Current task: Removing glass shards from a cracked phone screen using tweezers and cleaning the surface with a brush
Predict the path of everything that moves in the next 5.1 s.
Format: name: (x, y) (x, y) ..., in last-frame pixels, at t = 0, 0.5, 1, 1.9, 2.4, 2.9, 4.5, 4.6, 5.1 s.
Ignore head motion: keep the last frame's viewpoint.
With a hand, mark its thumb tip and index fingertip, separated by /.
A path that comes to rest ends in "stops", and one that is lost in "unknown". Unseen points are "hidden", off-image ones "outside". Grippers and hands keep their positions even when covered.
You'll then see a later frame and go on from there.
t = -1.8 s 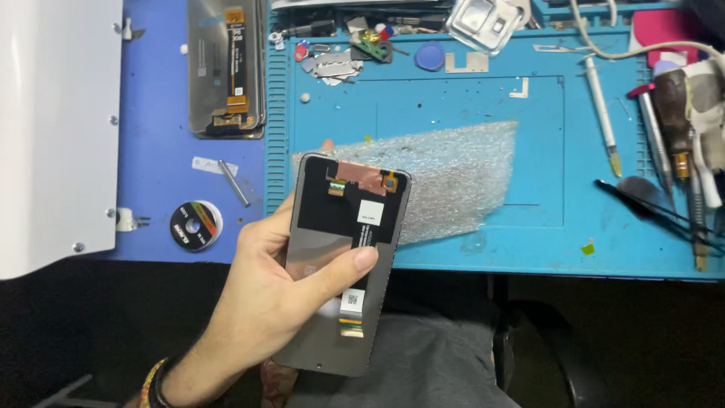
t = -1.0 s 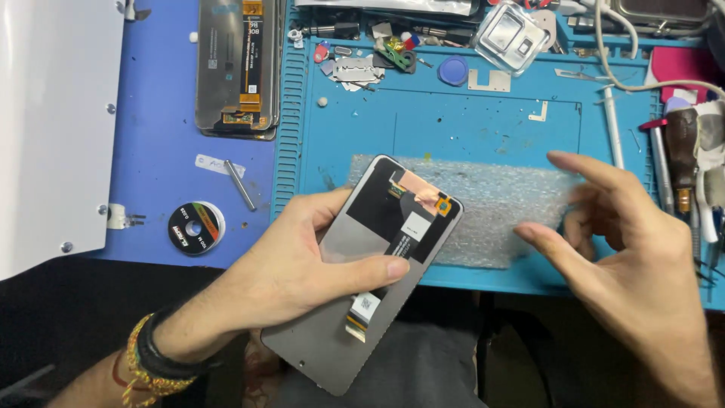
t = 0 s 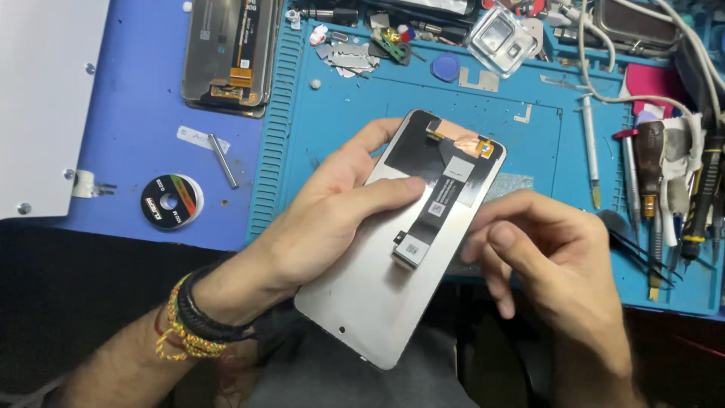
cracked phone screen: (400, 238) (424, 225) (497, 243) (444, 164) (359, 172) (429, 226) stops
black curved tweezers: (640, 254) (640, 254) (640, 254) (640, 254) (640, 254) hidden (611, 205) (605, 197) (589, 190)
left hand: (419, 182)/(436, 132) (433, 186)/(437, 119) (380, 167)/(422, 120) (442, 183)/(435, 121) (432, 248)/(446, 195) (347, 232)/(335, 152) (506, 251)/(480, 193) stops
right hand: (493, 223)/(473, 229) (491, 230)/(474, 250) (553, 281)/(543, 208) (488, 232)/(489, 229) (491, 271)/(486, 261) (505, 199)/(487, 200) (629, 219)/(635, 175) (627, 201)/(592, 189) (590, 204)/(597, 184)

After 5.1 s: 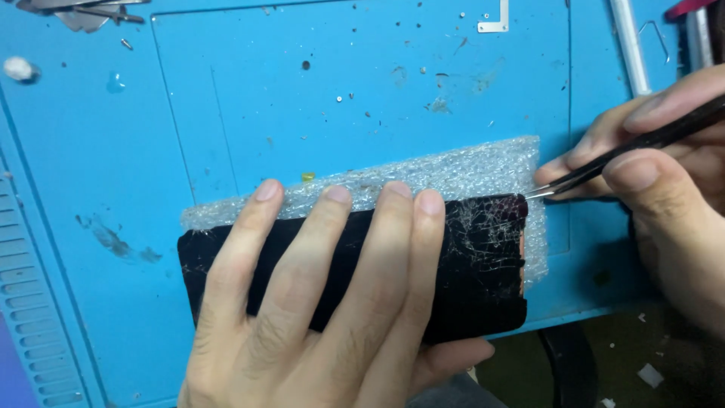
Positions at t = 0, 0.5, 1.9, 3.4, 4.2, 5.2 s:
black curved tweezers: (640, 147) (637, 149) (646, 145) (718, 200) (683, 187) (641, 179)
small black glass shard: hidden hidden (522, 199) hidden (550, 183) (550, 183)
right hand: (622, 153)/(628, 109) (619, 152)/(603, 122) (627, 148)/(642, 99) (703, 190)/(672, 174) (670, 191)/(674, 138) (647, 177)/(658, 138)

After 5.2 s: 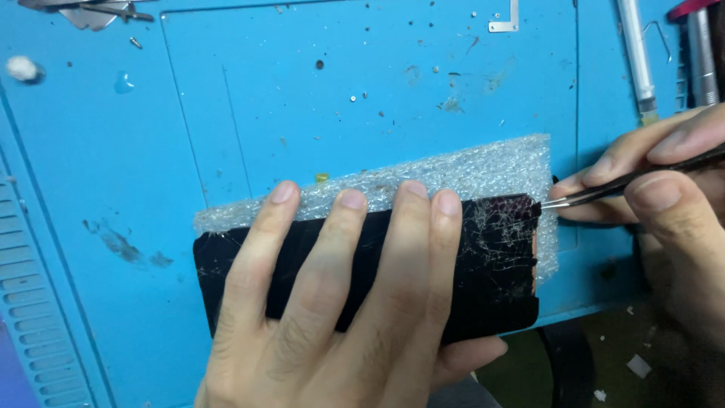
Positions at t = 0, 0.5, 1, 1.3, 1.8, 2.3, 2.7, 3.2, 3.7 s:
black curved tweezers: (646, 176) (651, 172) (651, 171) (649, 174) (653, 170) (683, 185) (708, 176) (676, 212) (652, 193)
small black glass shard: (536, 210) (536, 210) (536, 210) (538, 209) (537, 209) (599, 202) (562, 193) stops
left hand: (511, 343)/(445, 200) (517, 352)/(447, 203) (516, 354)/(446, 198) (515, 353)/(446, 198) (520, 357)/(447, 201) (516, 372)/(447, 198) (534, 371)/(453, 204) (522, 375)/(453, 201) (504, 371)/(442, 199)
right hand: (648, 174)/(657, 136) (644, 170)/(660, 135) (638, 168)/(653, 129) (643, 170)/(659, 128) (635, 167)/(644, 129) (710, 157)/(680, 151) (654, 172)/(682, 150) (657, 210)/(669, 173) (645, 184)/(642, 161)

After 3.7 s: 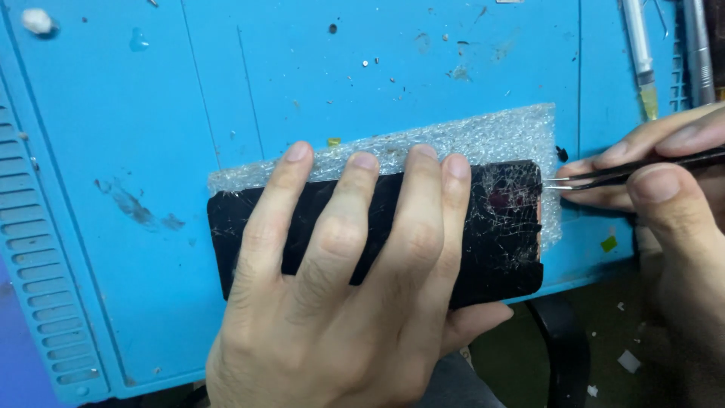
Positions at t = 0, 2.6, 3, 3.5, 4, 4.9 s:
black curved tweezers: (648, 168) (653, 180) (657, 148) (676, 172) (677, 174) (644, 191)
right hand: (642, 158)/(638, 138) (669, 163)/(649, 146) (657, 139)/(652, 122) (689, 182)/(656, 149) (679, 171)/(644, 151) (651, 182)/(659, 157)

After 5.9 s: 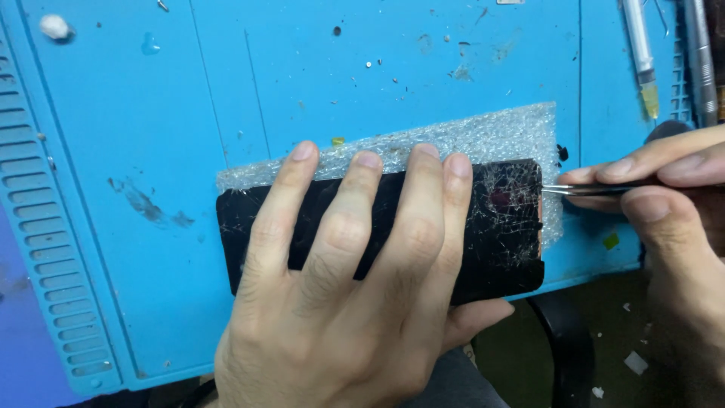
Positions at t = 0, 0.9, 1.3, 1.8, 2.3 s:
black curved tweezers: (651, 186) (655, 182) (650, 174) (660, 199) (655, 206)
left hand: (520, 311)/(457, 157) (520, 311)/(460, 157) (522, 312)/(459, 159) (536, 309)/(461, 153) (540, 320)/(464, 154)
right hand: (648, 180)/(668, 161) (645, 175)/(664, 152) (644, 164)/(655, 136) (661, 195)/(644, 164) (639, 198)/(638, 181)

